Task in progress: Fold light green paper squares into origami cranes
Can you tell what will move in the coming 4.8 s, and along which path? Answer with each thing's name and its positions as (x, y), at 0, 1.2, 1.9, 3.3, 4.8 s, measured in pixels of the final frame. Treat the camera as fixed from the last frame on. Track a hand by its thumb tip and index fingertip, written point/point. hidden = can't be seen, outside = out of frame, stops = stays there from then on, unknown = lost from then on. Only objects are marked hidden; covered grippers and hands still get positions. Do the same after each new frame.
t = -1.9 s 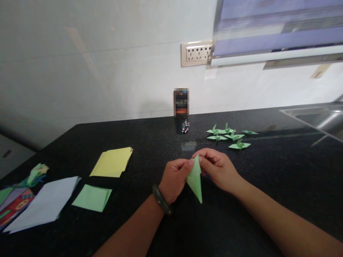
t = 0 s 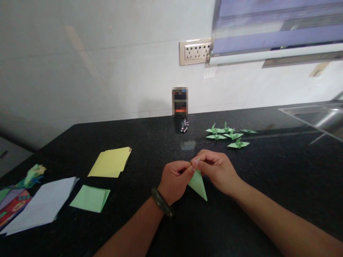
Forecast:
light green folded origami paper: (198, 183) (193, 167) (190, 164) (198, 158) (201, 172)
left hand: (197, 166)/(196, 178) (189, 158)/(187, 171) (182, 153)/(189, 167) (185, 154)/(193, 165) (194, 163)/(196, 164)
right hand: (192, 161)/(194, 168) (195, 155)/(196, 166) (191, 161)/(187, 163) (196, 161)/(195, 158) (197, 166)/(189, 164)

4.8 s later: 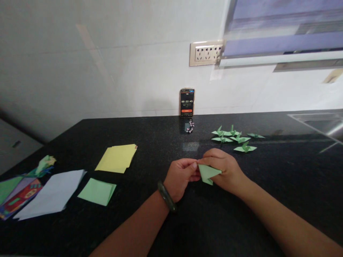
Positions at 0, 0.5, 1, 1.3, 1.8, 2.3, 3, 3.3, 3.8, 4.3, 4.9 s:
light green folded origami paper: (208, 173) (203, 171) (197, 162) (198, 156) (200, 159) (203, 164) (206, 169) (204, 164) (196, 155) (200, 160) (206, 163)
left hand: (201, 163)/(203, 165) (195, 157)/(200, 165) (190, 154)/(190, 157) (194, 156)/(190, 159) (207, 166)/(205, 173) (210, 171)/(210, 178) (201, 161)/(203, 173) (211, 170)/(208, 174) (202, 162)/(201, 166) (206, 167)/(204, 174) (207, 167)/(205, 177)
right hand: (204, 167)/(196, 165) (206, 169)/(197, 167) (205, 158)/(199, 154) (201, 157)/(203, 161) (199, 161)/(202, 165) (203, 158)/(206, 166) (202, 161)/(207, 169) (203, 158)/(209, 166) (198, 163)/(201, 166) (203, 158)/(204, 160) (208, 150)/(208, 161)

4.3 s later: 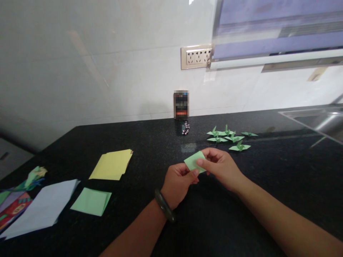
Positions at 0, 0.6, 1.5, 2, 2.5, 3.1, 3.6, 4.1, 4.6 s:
light green folded origami paper: (195, 162) (200, 165) (189, 162) (200, 168) (192, 162) (189, 161) (193, 165) (194, 167) (195, 169)
left hand: (201, 169)/(200, 176) (202, 168)/(201, 179) (190, 161)/(189, 159) (201, 170)/(199, 172) (194, 162)/(194, 160) (191, 161)/(190, 160) (189, 159)/(193, 159) (189, 159)/(195, 160) (189, 161)/(194, 162)
right hand: (197, 160)/(199, 161) (202, 152)/(203, 162) (193, 165)/(199, 170) (199, 157)/(198, 158) (194, 162)/(194, 165) (197, 160)/(198, 160) (195, 161)/(194, 161) (200, 162)/(191, 159) (204, 167)/(192, 169)

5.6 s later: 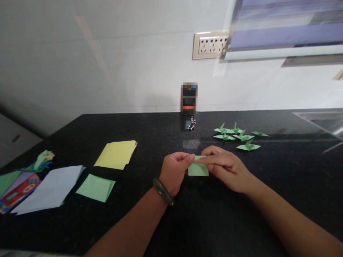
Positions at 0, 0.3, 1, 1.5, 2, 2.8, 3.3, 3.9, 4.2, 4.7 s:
left hand: (197, 155)/(195, 159) (197, 155)/(195, 159) (197, 155)/(195, 159) (198, 156)/(196, 159) (198, 155)/(196, 160) (204, 162)/(202, 166) (201, 159)/(198, 166) (202, 161)/(199, 164) (199, 159)/(199, 163) (200, 158)/(198, 161)
right hand: (208, 164)/(199, 166) (200, 161)/(205, 168) (200, 166)/(206, 169) (198, 165)/(202, 170) (201, 168)/(205, 171) (203, 168)/(206, 173) (202, 167)/(207, 172) (202, 166)/(207, 171) (200, 162)/(204, 171) (203, 156)/(205, 161)

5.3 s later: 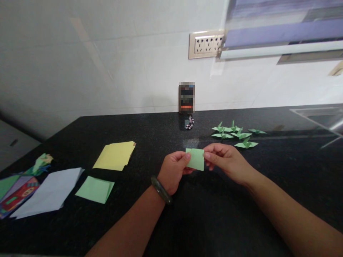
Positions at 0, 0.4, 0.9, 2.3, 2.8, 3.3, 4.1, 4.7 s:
left hand: (194, 154)/(195, 159) (193, 153)/(195, 158) (192, 152)/(194, 157) (195, 160)/(198, 153) (199, 162)/(202, 155) (200, 159)/(201, 167) (200, 161)/(201, 167) (200, 160)/(201, 169)

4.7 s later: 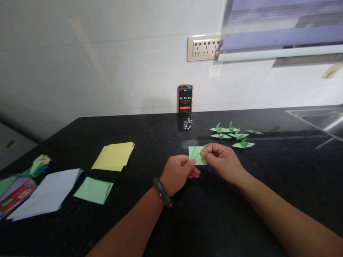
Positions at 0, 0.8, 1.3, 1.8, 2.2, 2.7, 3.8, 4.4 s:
left hand: (198, 160)/(199, 169) (199, 161)/(201, 169) (202, 162)/(200, 168) (201, 162)/(200, 169) (199, 160)/(199, 171) (198, 160)/(198, 171) (187, 147)/(196, 162) (190, 154)/(191, 154)
right hand: (202, 153)/(203, 157) (197, 154)/(198, 159) (197, 155)/(200, 160) (198, 155)/(201, 162) (197, 156)/(202, 164) (196, 156)/(198, 162) (202, 158)/(199, 159) (203, 160)/(193, 161)

